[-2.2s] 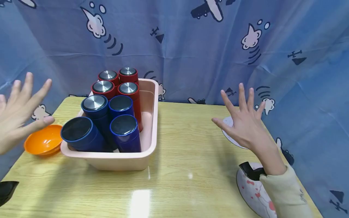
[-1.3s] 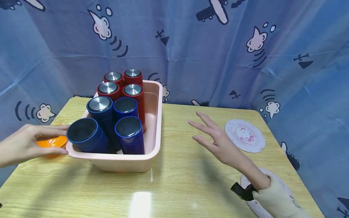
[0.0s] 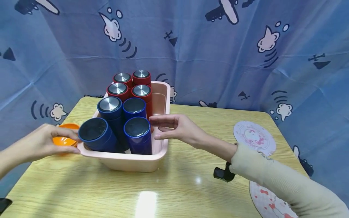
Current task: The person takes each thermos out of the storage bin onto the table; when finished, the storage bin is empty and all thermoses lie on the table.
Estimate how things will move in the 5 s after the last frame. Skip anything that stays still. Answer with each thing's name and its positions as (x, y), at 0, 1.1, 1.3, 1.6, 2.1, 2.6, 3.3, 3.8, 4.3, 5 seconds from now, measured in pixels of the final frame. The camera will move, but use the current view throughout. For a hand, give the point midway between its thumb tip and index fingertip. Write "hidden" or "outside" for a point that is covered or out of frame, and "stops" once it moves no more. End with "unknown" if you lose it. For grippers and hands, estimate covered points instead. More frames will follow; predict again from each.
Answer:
glossy blue thermos with black lid: (139, 138) (139, 138) (139, 138) (139, 138) (139, 137) (139, 138) (142, 138) (147, 132) (149, 125) (151, 109)
right hand: (159, 128) (148, 126) (148, 127) (148, 128) (148, 127) (148, 127) (151, 127) (156, 118) (160, 106) (165, 79)

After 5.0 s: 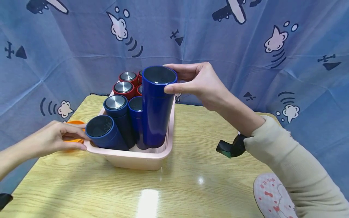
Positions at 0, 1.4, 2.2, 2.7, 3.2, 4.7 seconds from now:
glossy blue thermos with black lid: (156, 108) (208, 93) (204, 107) (196, 106) (192, 105) (185, 103)
right hand: (170, 79) (232, 65) (222, 86) (214, 87) (208, 85) (199, 84)

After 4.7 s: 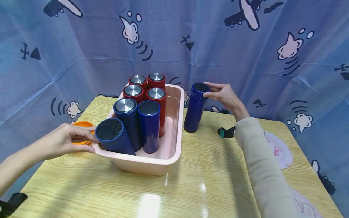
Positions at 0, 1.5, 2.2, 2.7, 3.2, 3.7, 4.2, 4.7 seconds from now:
right hand: (209, 89) (223, 87) (224, 96) (207, 106) (184, 113) (170, 109) (165, 107) (165, 108)

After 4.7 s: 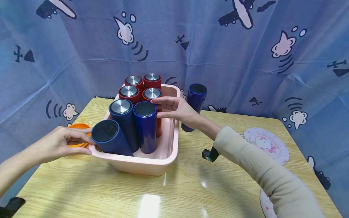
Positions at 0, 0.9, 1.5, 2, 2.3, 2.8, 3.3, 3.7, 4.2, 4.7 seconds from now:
glossy blue thermos with black lid: (147, 127) (147, 127) (147, 128) (147, 128) (149, 128) (151, 127) (153, 127) (155, 124) (158, 117) (162, 104)
right hand: (161, 108) (159, 110) (158, 112) (157, 113) (157, 112) (160, 110) (163, 107) (166, 101) (169, 91) (176, 73)

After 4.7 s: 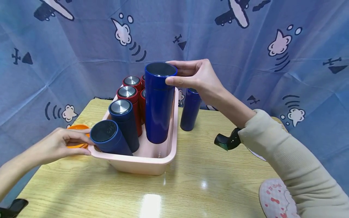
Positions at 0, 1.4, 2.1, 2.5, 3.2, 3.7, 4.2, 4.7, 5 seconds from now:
glossy blue thermos with black lid: (159, 103) (204, 95) (216, 110) (221, 112) (218, 112) (215, 112) stops
right hand: (173, 73) (224, 64) (235, 87) (241, 91) (234, 94) stops

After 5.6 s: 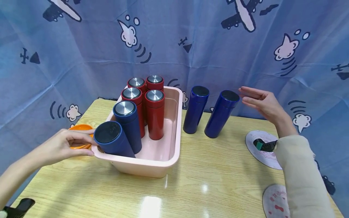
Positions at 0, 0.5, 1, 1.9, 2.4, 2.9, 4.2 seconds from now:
right hand: (248, 94) (250, 102) (225, 110) (182, 106) (174, 102) (172, 97) (165, 98)

